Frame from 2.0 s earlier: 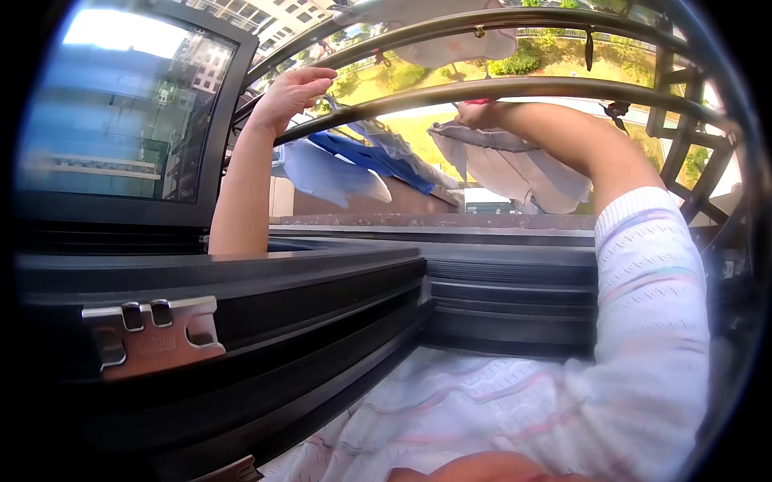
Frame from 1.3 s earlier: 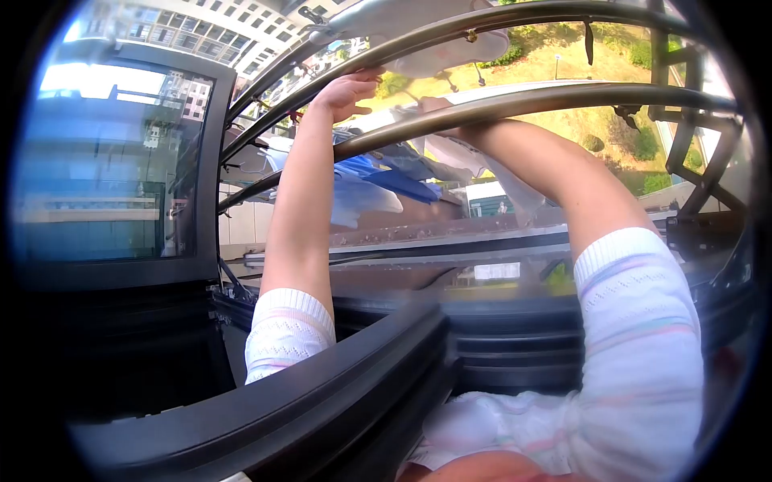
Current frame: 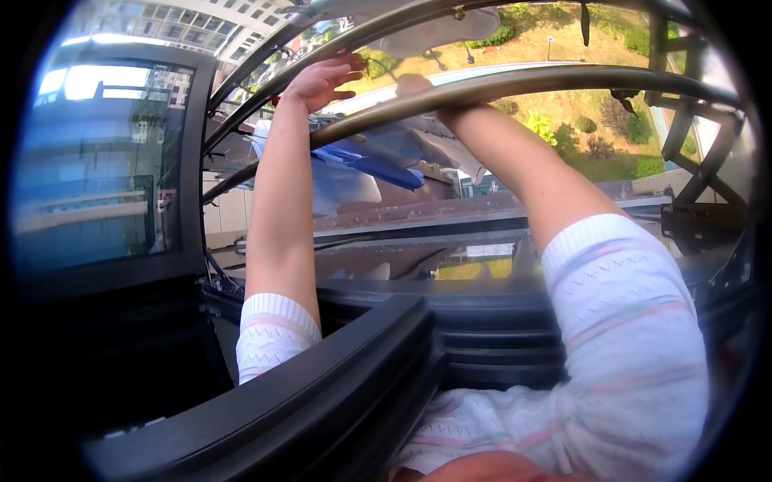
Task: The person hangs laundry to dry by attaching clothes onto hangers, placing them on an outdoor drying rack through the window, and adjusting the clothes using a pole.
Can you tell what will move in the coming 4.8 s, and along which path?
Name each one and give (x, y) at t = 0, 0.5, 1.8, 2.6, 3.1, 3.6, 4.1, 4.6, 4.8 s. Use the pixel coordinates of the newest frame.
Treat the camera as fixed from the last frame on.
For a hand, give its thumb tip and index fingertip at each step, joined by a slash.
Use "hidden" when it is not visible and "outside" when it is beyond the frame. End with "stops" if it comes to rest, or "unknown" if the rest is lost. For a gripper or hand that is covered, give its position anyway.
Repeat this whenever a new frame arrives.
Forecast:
light grey garment on hanger: (410, 140) (444, 145) (468, 170) stops
left hand: (350, 64)/(361, 60) (358, 80)/(365, 61) (311, 411)/(303, 402) (430, 466)/(433, 464) (451, 474)/(451, 473) (415, 481)/(418, 479) outside (391, 481)/(396, 480) outside
right hand: (397, 93)/(401, 95) (399, 107)/(403, 96) (376, 477)/(382, 461) (337, 398)/(339, 395) outside outside outside outside outside

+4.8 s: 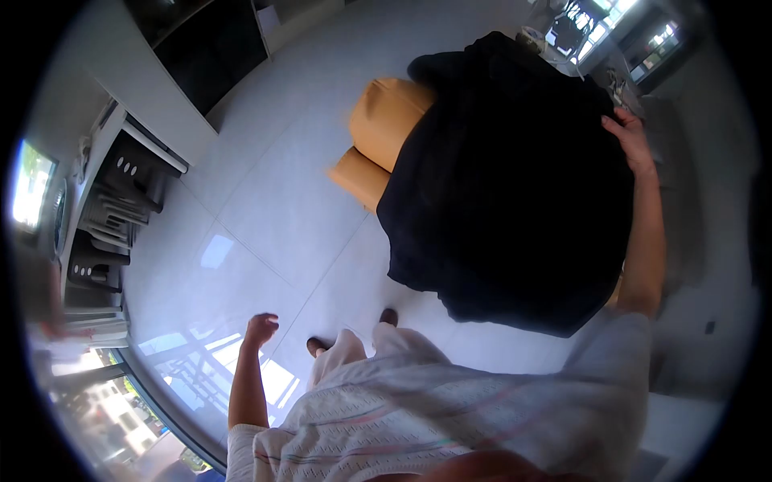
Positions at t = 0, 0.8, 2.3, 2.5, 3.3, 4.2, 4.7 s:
black garment on hanger: (507, 187) (158, 262) (67, 393) hidden hidden (102, 429) (108, 427)
left hand: (274, 325)/(275, 317) (88, 360)/(76, 350) (127, 438)/(122, 437) (112, 414)/(107, 408) unknown
right hand: (601, 120)/(601, 117) (61, 312)/(55, 247) unknown

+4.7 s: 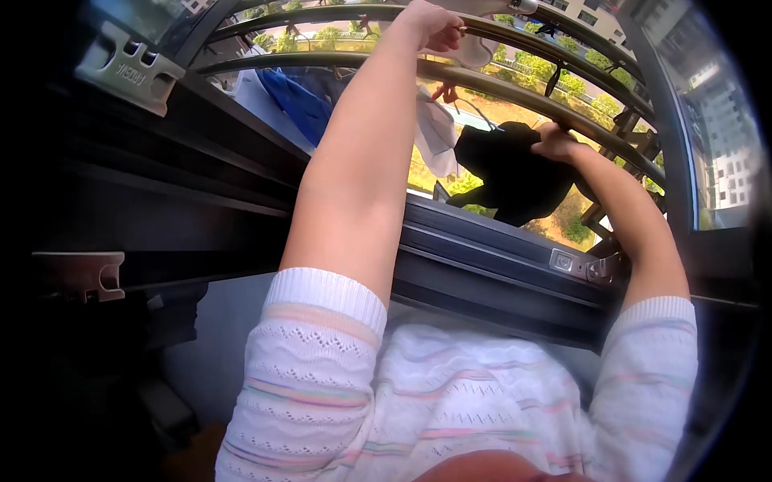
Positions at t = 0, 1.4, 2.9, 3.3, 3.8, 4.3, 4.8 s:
black garment on hanger: (513, 169) (493, 144) (495, 150) (487, 147) (474, 139) (457, 137) (468, 114)
left hand: (460, 25)/(459, 28) (459, 50)/(455, 50) (462, 53)/(453, 52) (458, 59)/(453, 57) (448, 58)/(451, 54) (465, 47)/(466, 47) (551, 81)/(560, 68)
right hand: (532, 149)/(536, 142) (515, 111)/(513, 105) (504, 114)/(503, 104) (496, 133)/(505, 115) (502, 133)/(502, 121) (479, 142)/(474, 134) (448, 93)/(437, 81)

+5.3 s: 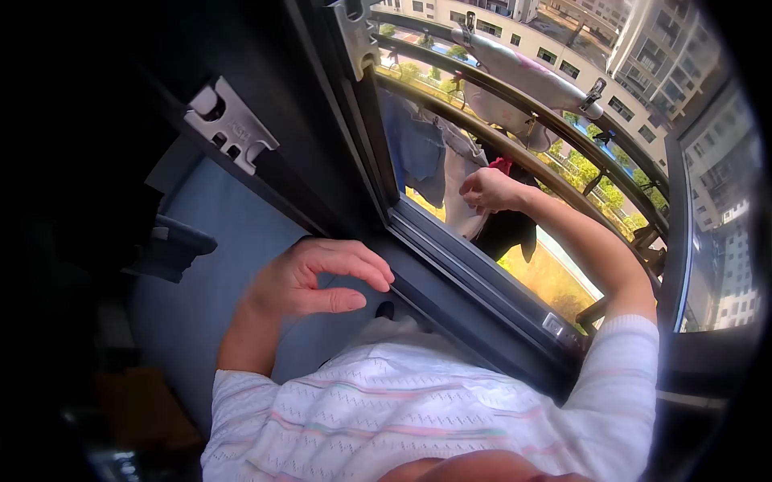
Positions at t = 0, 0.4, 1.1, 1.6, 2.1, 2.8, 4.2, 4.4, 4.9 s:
light grey garment on hanger: (462, 181) (462, 181) (462, 181) (462, 181) (454, 178) (469, 189) (448, 219) stops
left hand: (366, 306)/(383, 290) (240, 156)/(258, 146) (350, 54)/(360, 53) (414, 82)/(429, 83) (418, 79)/(436, 79) (418, 81)/(433, 83) (348, 42)/(363, 38) (264, 80)/(272, 72) (220, 257)/(225, 255)
right hand: (470, 197)/(467, 198) (430, 163)/(433, 161) (440, 211)/(454, 209) (257, 101)/(266, 96) (434, 145)/(449, 147) (459, 114)/(463, 124) (322, 88)/(332, 89) (308, 93)/(314, 90) (244, 249)/(244, 246)

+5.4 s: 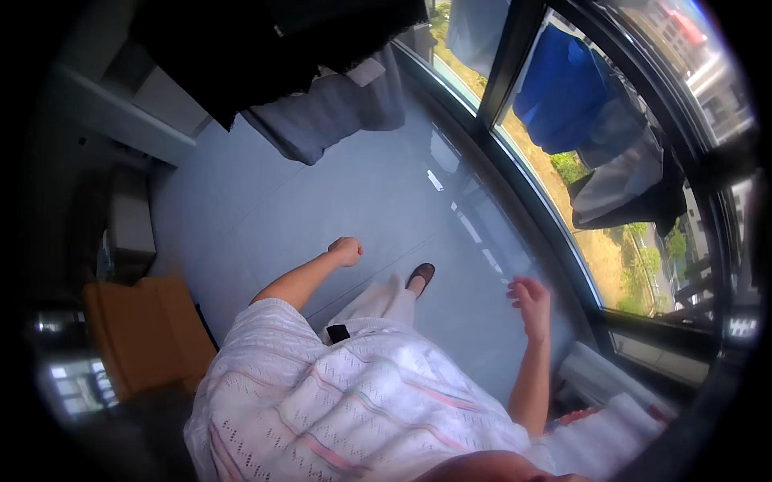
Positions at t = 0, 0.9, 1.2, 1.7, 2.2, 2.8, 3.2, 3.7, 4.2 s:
left hand: (354, 257)/(360, 255) (445, 355)/(449, 351) (439, 402)/(442, 398) outside outside outside outside outside outside
right hand: (518, 286)/(514, 284) outside outside outside outside outside outside unknown

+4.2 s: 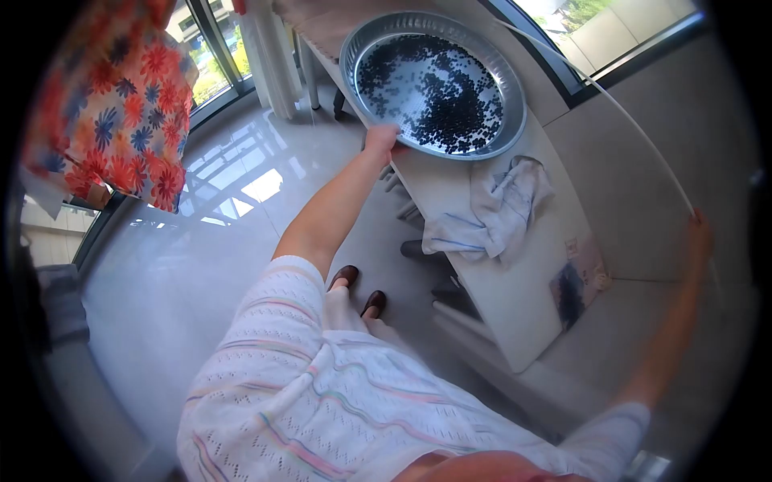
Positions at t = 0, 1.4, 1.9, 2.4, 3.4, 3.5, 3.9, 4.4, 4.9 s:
round metal tray of black beans: (432, 87) (374, 91) (374, 91) hidden hidden hidden hidden hidden hidden
long white pole: (621, 111) (114, 282) (58, 162) (65, 91) hidden hidden hidden hidden (105, 11)
left hand: (400, 129)/(400, 128) (111, 269)/(119, 273) (58, 152)/(64, 156) (67, 118)/(75, 111) unknown
right hand: (693, 218)/(695, 211) (245, 390)/(247, 387) (123, 310)/(123, 305) (65, 157)/(70, 139) unknown

